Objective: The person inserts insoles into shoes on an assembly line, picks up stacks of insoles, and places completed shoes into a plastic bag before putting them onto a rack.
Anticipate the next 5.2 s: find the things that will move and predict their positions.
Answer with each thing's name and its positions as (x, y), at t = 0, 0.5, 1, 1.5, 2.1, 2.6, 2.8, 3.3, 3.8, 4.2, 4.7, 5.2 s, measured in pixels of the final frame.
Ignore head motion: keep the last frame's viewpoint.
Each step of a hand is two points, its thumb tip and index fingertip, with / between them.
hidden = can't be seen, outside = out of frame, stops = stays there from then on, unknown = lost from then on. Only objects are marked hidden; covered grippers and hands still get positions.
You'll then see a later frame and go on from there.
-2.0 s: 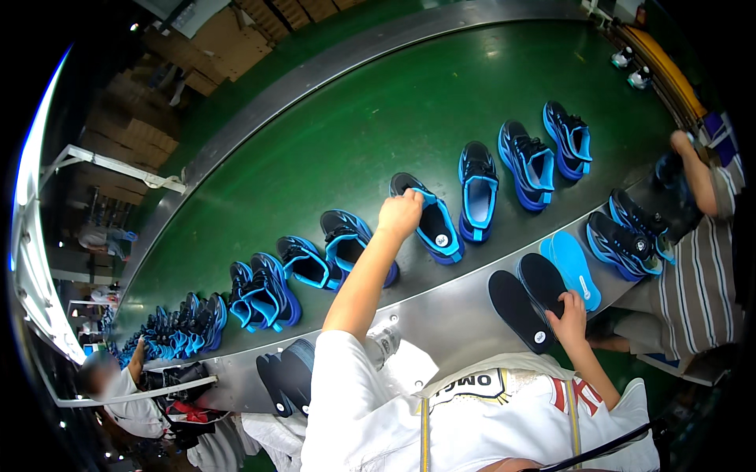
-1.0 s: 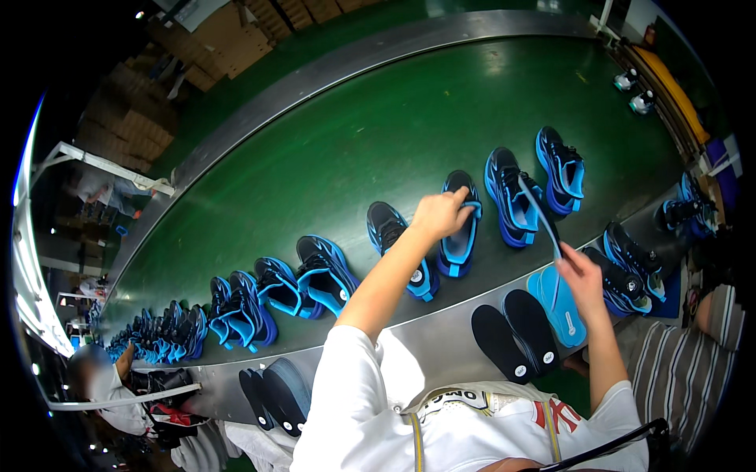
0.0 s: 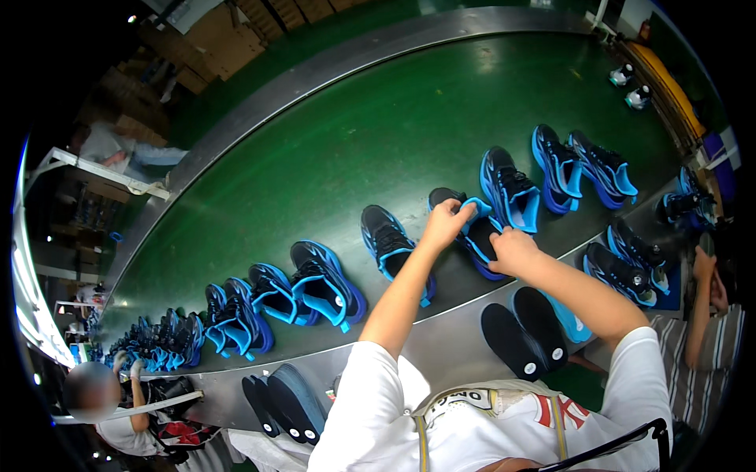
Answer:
black and blue sneaker: (510, 191) (510, 191) (510, 191) (510, 191) (510, 191) (510, 191) (510, 191) (512, 195) (527, 201) stops
black insole with blue underside: (512, 341) (512, 341) (512, 341) (512, 341) (512, 341) (533, 326) (533, 325) (602, 222) (551, 197) (537, 199) stops
left hand: (473, 206)/(463, 213) (474, 206)/(466, 220) (470, 206)/(462, 212) (476, 224)/(465, 210) (466, 227)/(457, 223) (451, 203)/(449, 210) (450, 185)/(445, 189) (526, 192)/(510, 169) (528, 169)/(510, 185) (533, 171)/(519, 183) stops
right hand: (494, 263)/(500, 248) (486, 246)/(487, 245) (495, 258)/(490, 252) (496, 271)/(502, 264) (507, 279)/(509, 269) (533, 354)/(541, 336) (532, 357)/(545, 339) (599, 267)/(603, 257) (557, 214)/(557, 214) (535, 213)/(535, 206) (543, 219)/(544, 217) (535, 220)/(536, 220)

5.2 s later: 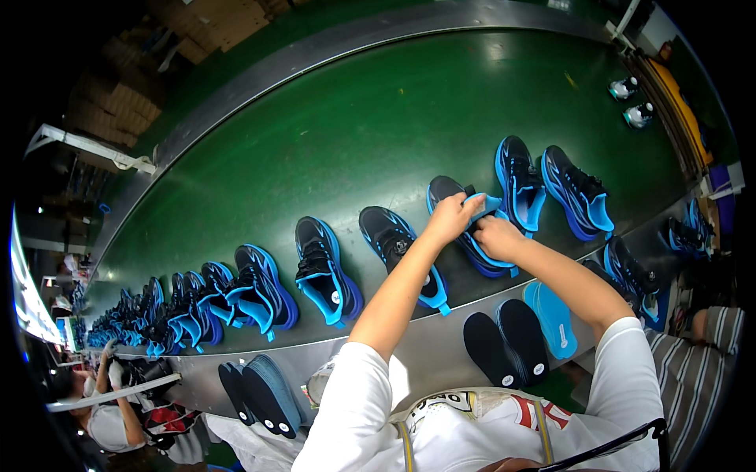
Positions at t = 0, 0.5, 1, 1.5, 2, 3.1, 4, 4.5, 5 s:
black and blue sneaker: (520, 184) (520, 184) (520, 184) (520, 184) (520, 184) (518, 189) (525, 210) stops
black insole with blue underside: (523, 339) (523, 339) (523, 339) (523, 339) (523, 339) (555, 320) (535, 210) (529, 213) (523, 214)
left hand: (481, 197)/(466, 208) (478, 198)/(466, 210) (476, 208)/(469, 194) (478, 227)/(469, 216) (452, 215)/(453, 197) (523, 179)/(508, 174) (535, 180)/(513, 189) stops
right hand: (481, 244)/(484, 243) (489, 251)/(484, 243) (491, 259)/(495, 252) (503, 292)/(502, 278) (483, 273)/(483, 264) (564, 350)/(575, 336) (538, 227)/(540, 226) (536, 234)/(536, 231) (529, 235)/(528, 231)

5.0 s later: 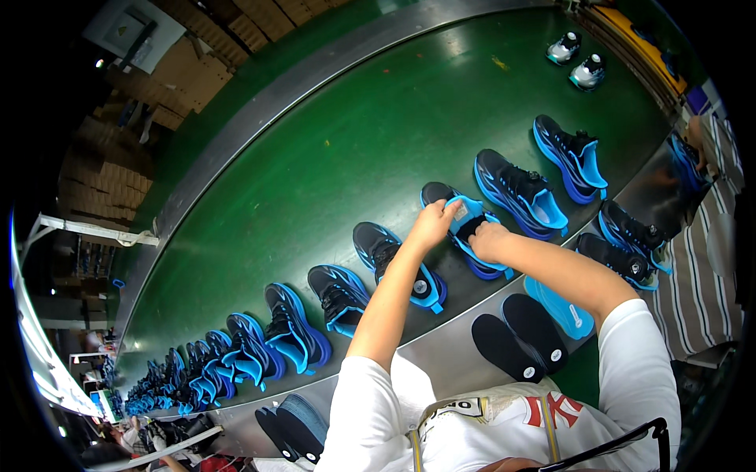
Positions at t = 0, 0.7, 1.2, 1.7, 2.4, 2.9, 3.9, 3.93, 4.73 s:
black insole with blue underside: (506, 348) (506, 348) (506, 348) (506, 348) (506, 348) (518, 329) (519, 195) stops
left hand: (459, 201)/(447, 215) (465, 209)/(450, 205) (472, 216)/(456, 203) (464, 214)/(453, 204) (456, 215)/(451, 215) (421, 180)/(416, 192) (503, 154)/(499, 169) (502, 154)/(499, 169) (522, 162)/(503, 164)
right hand: (481, 250)/(481, 245) (477, 250)/(468, 243) (459, 239)/(457, 234) (488, 267)/(491, 254) (513, 300)/(509, 280) (531, 361)/(541, 341) (548, 215)/(546, 213) (549, 217)/(546, 215) (543, 223)/(544, 208)

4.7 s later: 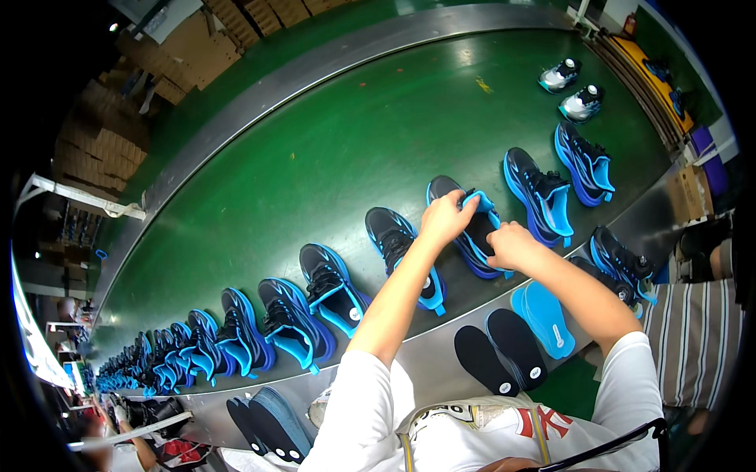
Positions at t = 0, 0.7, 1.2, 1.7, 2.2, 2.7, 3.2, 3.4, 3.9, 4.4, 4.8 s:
left hand: (478, 200)/(460, 198) (478, 205)/(462, 212) (476, 206)/(463, 213) (479, 205)/(465, 207) (488, 215)/(472, 203) (498, 223)/(481, 206) (498, 228)/(483, 208) (489, 217)/(472, 204) (480, 222)/(471, 209) (470, 218)/(462, 199) (463, 207)/(451, 199)
right hand: (493, 264)/(499, 248) (483, 241)/(484, 243) (487, 248)/(485, 247) (494, 257)/(489, 249) (482, 253)/(467, 243) (464, 243)/(456, 233) (467, 244)/(459, 238) (478, 246)/(471, 243) (507, 265)/(510, 258) (510, 278)/(512, 267) (538, 314)/(540, 297)

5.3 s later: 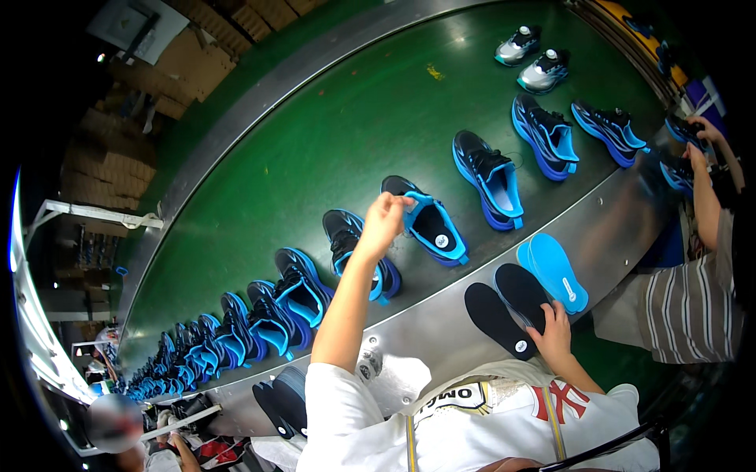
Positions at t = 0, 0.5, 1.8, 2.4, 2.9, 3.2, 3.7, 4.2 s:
black insole with blue underside: (524, 297) (562, 225) (497, 185) (496, 194) (501, 192) stops
left hand: (401, 199)/(401, 208) (498, 180)/(482, 164) (486, 161)/(478, 166) (487, 164)/(481, 172) (492, 180)/(481, 167) (488, 181)/(477, 172) (466, 181)/(464, 176) (462, 174)/(454, 177)
right hand: (532, 331)/(545, 305) (576, 279)/(580, 262) (503, 207)/(503, 205) (499, 211)/(498, 203) (503, 233)/(520, 228) (521, 231)/(525, 223) (524, 224)/(522, 214) (629, 153)/(633, 132)

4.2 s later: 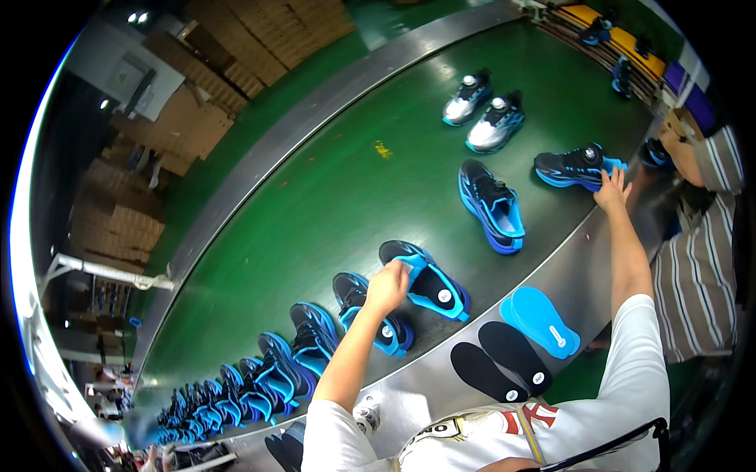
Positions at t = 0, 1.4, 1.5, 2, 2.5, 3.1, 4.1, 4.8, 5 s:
black and blue sneaker: (491, 206) (457, 238) (451, 241) (458, 249) (460, 250) (464, 247) (466, 248) (465, 252) (460, 259)
black and blue sneaker: (578, 168) (473, 209) stops
black insole with blue underside: (487, 373) (500, 357) (490, 363) (496, 254) (465, 242) (466, 247) (470, 251) (476, 260) (476, 260)
left hand: (404, 269)/(398, 272) (462, 224)/(441, 221) (445, 216)/(430, 221) (451, 220)/(445, 239) (452, 220)/(444, 237) (456, 221)/(449, 234) (454, 221)/(436, 217) (459, 256)/(457, 251) (459, 262)/(453, 263)
right hand: (601, 196)/(606, 169) (508, 390)/(516, 371) (505, 391)/(511, 365) (519, 280)/(517, 264) (468, 254)/(470, 249) (476, 254)/(475, 253) (490, 263)/(488, 259) (512, 294)/(511, 284) (509, 307)/(506, 293)

